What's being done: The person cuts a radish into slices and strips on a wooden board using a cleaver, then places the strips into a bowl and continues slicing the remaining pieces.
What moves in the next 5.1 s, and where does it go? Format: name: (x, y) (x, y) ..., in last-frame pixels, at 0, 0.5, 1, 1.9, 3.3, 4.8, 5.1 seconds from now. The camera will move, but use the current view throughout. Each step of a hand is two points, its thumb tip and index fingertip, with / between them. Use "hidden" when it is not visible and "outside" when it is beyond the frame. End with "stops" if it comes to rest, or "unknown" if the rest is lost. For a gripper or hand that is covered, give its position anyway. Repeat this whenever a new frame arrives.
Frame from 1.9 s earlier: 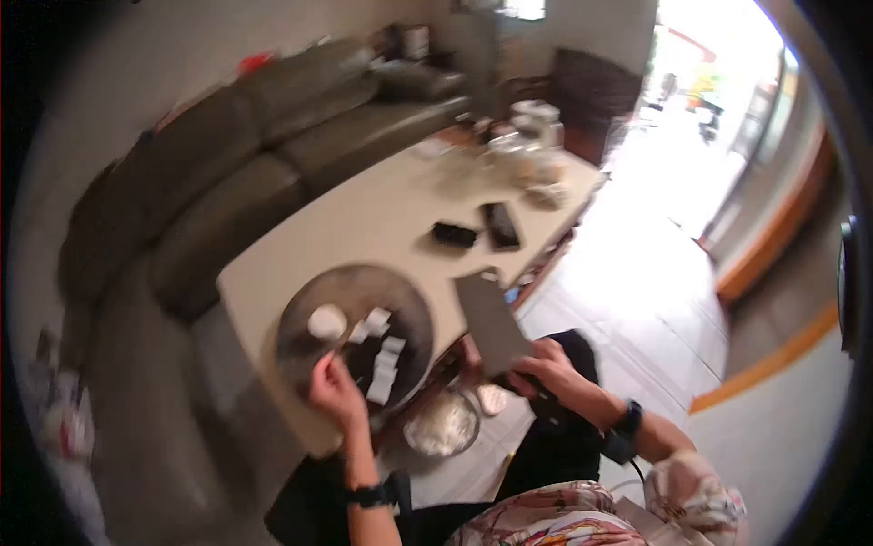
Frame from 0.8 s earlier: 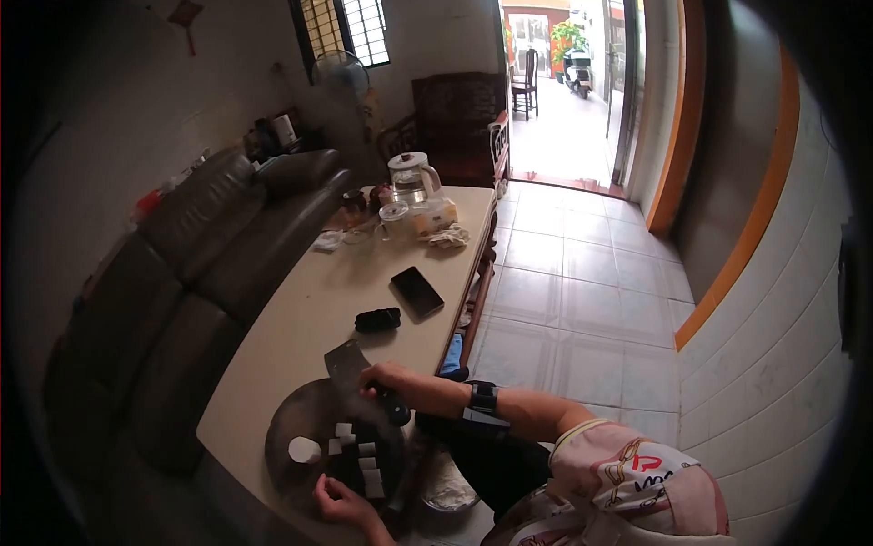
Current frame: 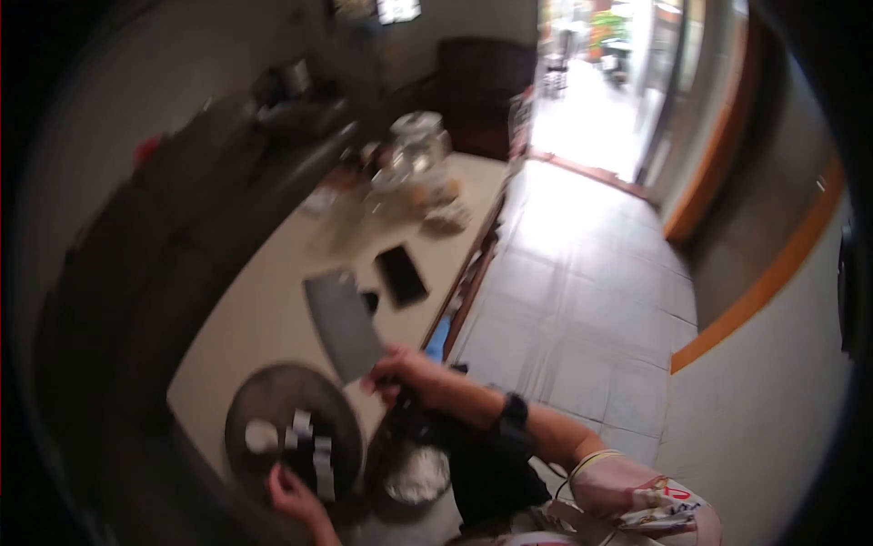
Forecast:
steel cleaver with black handle: (348, 332) (351, 425) (337, 447) (331, 444) (332, 451) (330, 456) (331, 449)
bunch of thin-cut white radish pieces: (323, 468) (323, 468) (323, 443) stops
left hand: (284, 470)/(278, 465) (290, 471)/(281, 462) (335, 460)/(326, 448) (335, 459)/(327, 448) (337, 463)/(329, 455) (334, 465)/(327, 455) (328, 463)/(320, 456)
right hand: (367, 376)/(368, 371) (398, 436)/(372, 421) (402, 454)/(377, 441) (387, 452)/(381, 447) (389, 462)/(385, 455) (383, 466)/(382, 459) (387, 460)/(385, 456)

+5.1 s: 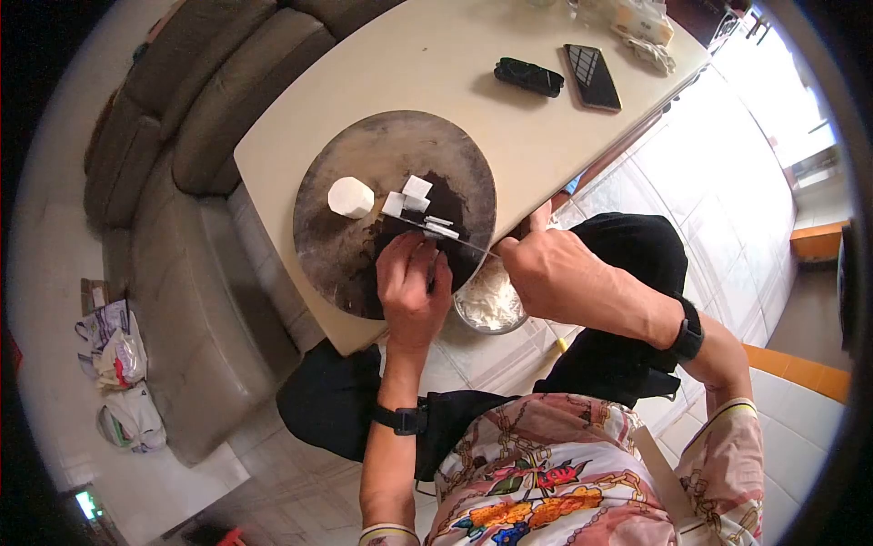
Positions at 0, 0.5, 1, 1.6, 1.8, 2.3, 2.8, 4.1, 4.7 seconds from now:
steel cleaver with black handle: (454, 239) (459, 246) (448, 249) (453, 256) (454, 263) (455, 269) (422, 253) (409, 249) (421, 254)
bunch of thin-cut white radish pieces: (439, 231) (447, 237) (439, 234) (438, 244) (440, 247) (439, 249) (428, 237) stops
left hand: (437, 257)/(431, 244) (438, 256)/(433, 243) (436, 258)/(431, 247) (434, 270)/(427, 257) (432, 268)/(426, 255) (437, 267)/(424, 251) (436, 269)/(424, 256) (435, 271)/(424, 262) (431, 271)/(425, 264)
right hand: (526, 281)/(526, 275) (541, 288)/(545, 282) (518, 283)/(522, 278) (538, 294)/(535, 284) (535, 300)/(531, 289) (530, 314)/(527, 303) (481, 295)/(484, 285) (472, 294)/(474, 286) (476, 285)/(476, 276)

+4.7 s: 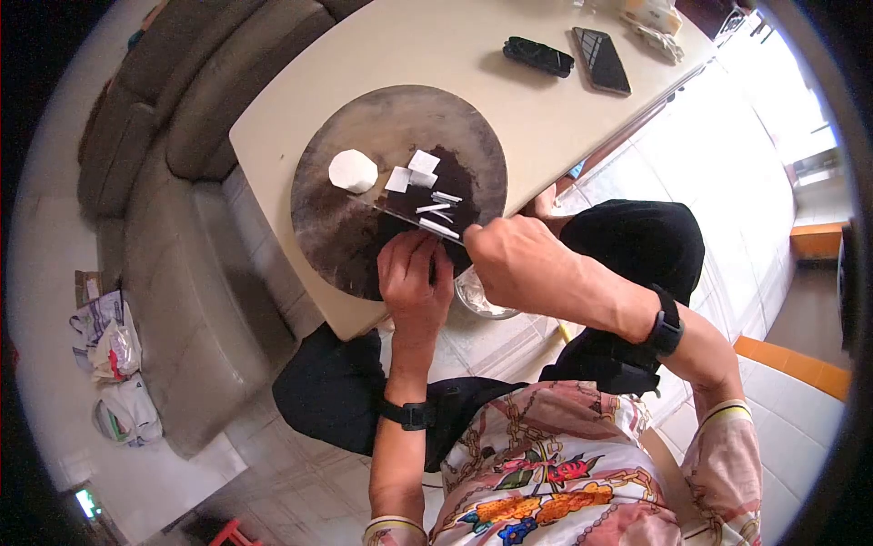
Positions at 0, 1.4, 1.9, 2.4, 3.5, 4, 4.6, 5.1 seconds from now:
steel cleaver with black handle: (430, 229) (435, 246) (426, 243) (411, 237) (420, 260) (417, 259) (417, 257) (404, 258)
left hand: (438, 249)/(433, 242) (440, 254)/(425, 242) (435, 258)/(427, 246) (432, 260)/(426, 250) (440, 264)/(423, 253) (430, 264)/(423, 256) (422, 267)/(419, 259) (423, 269)/(419, 259)
right hand: (489, 263)/(489, 253) (507, 284)/(504, 274) (495, 275)/(494, 264) (483, 271)/(482, 263) (491, 300)/(489, 287) (483, 290)/(482, 281) (479, 296)/(484, 288) (468, 293)/(472, 286)

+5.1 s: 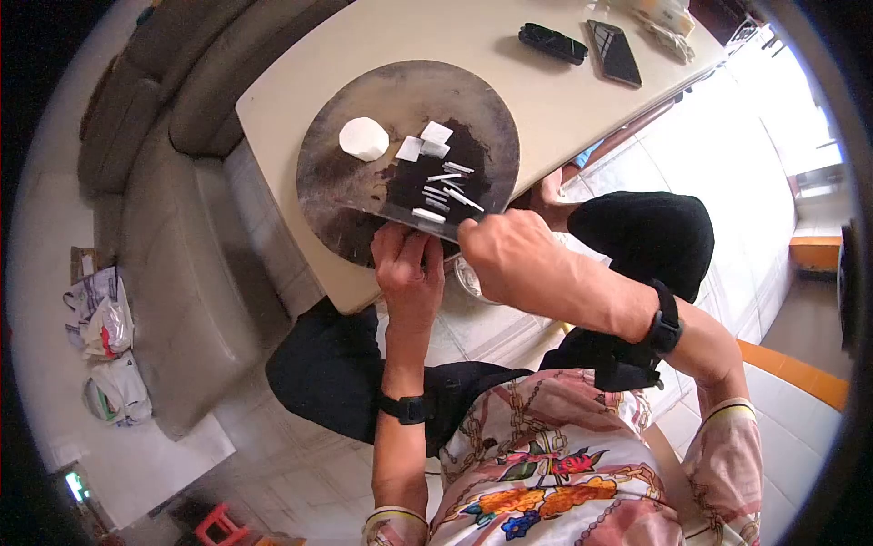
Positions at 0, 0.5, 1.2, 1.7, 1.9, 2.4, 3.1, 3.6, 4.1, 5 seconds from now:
steel cleaver with black handle: (415, 221) (414, 220) (424, 229) (424, 230) (409, 225) (420, 230) (427, 224) (421, 200) (431, 233) (407, 238)
left hand: (432, 238)/(429, 226) (432, 240)/(427, 226) (429, 238)/(426, 226) (430, 242)/(427, 233) (431, 243)/(427, 232) (429, 244)/(425, 234) (429, 242)/(426, 232) (427, 252)/(420, 240) (430, 246)/(425, 236) (431, 256)/(424, 242)
right hand: (479, 261)/(483, 254) (477, 261)/(481, 253) (497, 268)/(493, 253) (503, 264)/(497, 251) (486, 260)/(483, 247) (498, 257)/(495, 251) (504, 254)/(506, 247) (490, 237)/(492, 232) (508, 265)/(507, 258) (485, 273)/(483, 265)

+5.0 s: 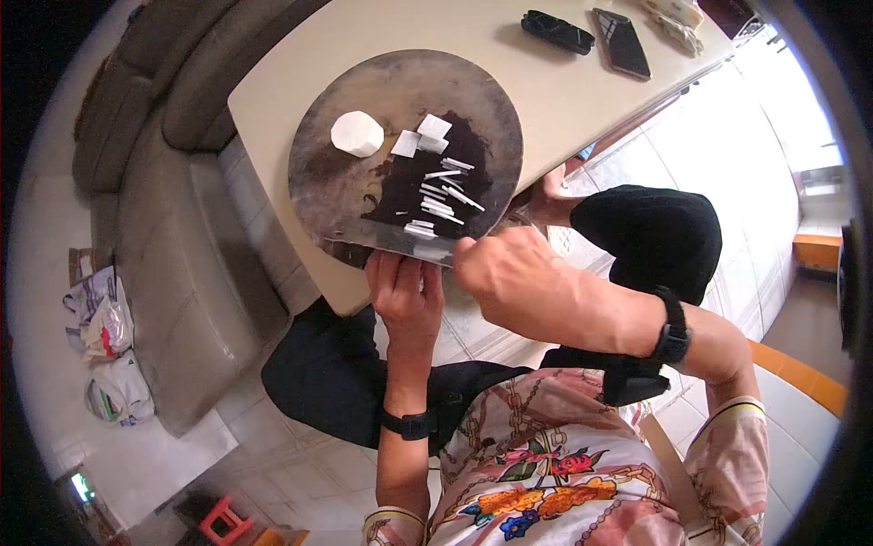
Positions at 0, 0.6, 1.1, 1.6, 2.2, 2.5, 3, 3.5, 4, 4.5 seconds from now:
right hand: (485, 280)/(484, 271) (471, 278)/(470, 266) (480, 284)/(475, 269) (494, 283)/(488, 271) (483, 287)/(478, 272) (477, 282)/(471, 269) (483, 286)/(480, 272) (473, 280)/(469, 266) (468, 280)/(466, 266) (488, 283)/(489, 280)

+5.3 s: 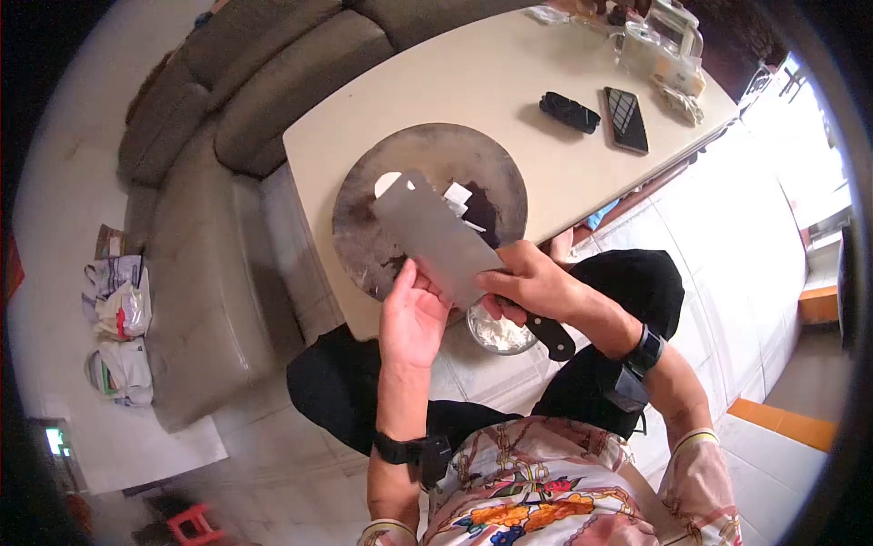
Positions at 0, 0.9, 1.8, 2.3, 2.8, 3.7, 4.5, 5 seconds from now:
steel cleaver with black handle: (446, 246) (470, 281) (468, 263) (481, 336) (515, 317) (569, 301) (599, 254) (587, 246)
bunch of thin-cut white radish pieces: (471, 227) (430, 279) (436, 326) (436, 335) (432, 324) (524, 305) (493, 317) hidden
left hand: (400, 262)/(423, 248) (404, 313)/(415, 312) (409, 317)/(419, 310) (413, 325)/(418, 318) (412, 303)/(409, 307) (516, 289)/(509, 277) (501, 313)/(496, 313) (502, 334)/(500, 322)
right hand: (483, 283)/(493, 304) (538, 310)/(541, 305) (531, 287)/(531, 284) (534, 358)/(535, 351) (553, 352)/(567, 372) (604, 337)/(615, 343) (620, 299)/(618, 313) (613, 292)/(609, 295)

